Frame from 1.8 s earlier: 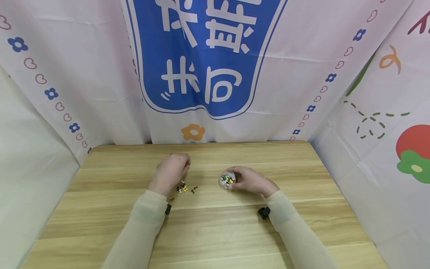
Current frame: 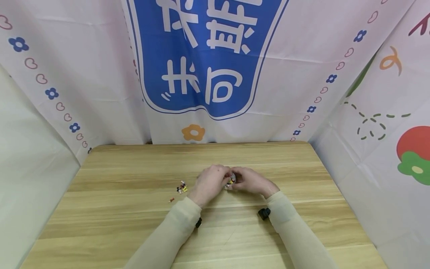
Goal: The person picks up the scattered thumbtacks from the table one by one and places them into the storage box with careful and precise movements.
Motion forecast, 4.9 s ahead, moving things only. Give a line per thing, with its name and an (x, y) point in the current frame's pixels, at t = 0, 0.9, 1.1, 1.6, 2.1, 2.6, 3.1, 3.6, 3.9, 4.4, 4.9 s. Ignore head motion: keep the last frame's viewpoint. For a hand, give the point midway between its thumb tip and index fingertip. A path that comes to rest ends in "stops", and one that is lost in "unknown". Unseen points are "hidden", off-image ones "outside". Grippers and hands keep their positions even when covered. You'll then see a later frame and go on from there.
left hand: (225, 178) (205, 176) (200, 179) (192, 186) (191, 187) (201, 180) (214, 178) (224, 178) (225, 177) (212, 178) (197, 182)

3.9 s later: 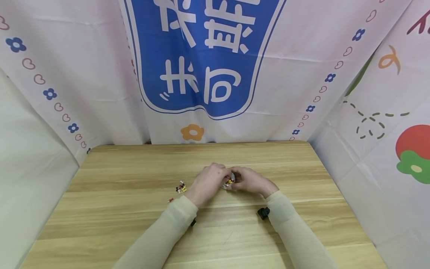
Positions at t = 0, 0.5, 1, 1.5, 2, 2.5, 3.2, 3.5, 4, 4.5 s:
left hand: (224, 177) (211, 178) (196, 182) (187, 190) (187, 191) (194, 189) (210, 182) (215, 178) (219, 178) (205, 180)

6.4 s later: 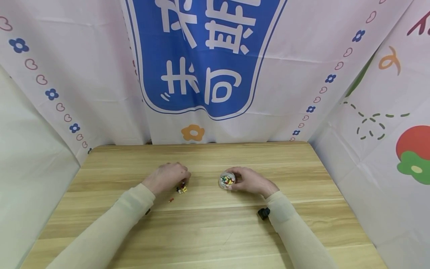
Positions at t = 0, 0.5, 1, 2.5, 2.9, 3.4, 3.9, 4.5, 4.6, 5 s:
left hand: (177, 183) (183, 180) (195, 178) (220, 178) (222, 179) (218, 175) (202, 173) (184, 177) (181, 180) (175, 185)

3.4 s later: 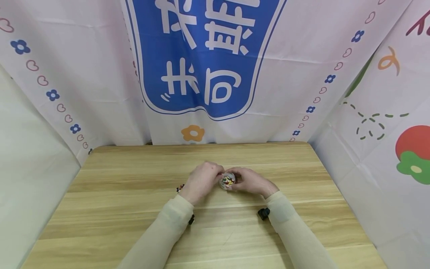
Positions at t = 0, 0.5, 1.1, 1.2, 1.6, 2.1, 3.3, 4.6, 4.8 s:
left hand: (218, 176) (202, 173) (184, 178) (181, 180) (175, 185) (175, 186) (186, 176) (215, 179) (215, 178)

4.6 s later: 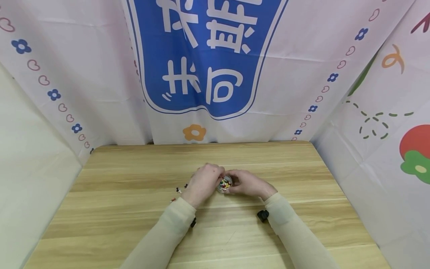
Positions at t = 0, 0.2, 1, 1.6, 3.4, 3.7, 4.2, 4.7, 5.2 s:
left hand: (216, 178) (217, 178) (198, 171) (182, 179) (193, 174) (200, 174) (214, 178) stops

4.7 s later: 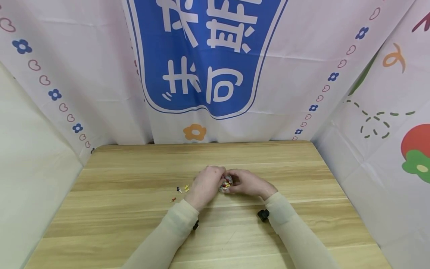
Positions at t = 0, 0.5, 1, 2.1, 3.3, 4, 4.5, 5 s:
left hand: (219, 178) (217, 177) (202, 173) (180, 186) (192, 175) (207, 176) (214, 178) (215, 178)

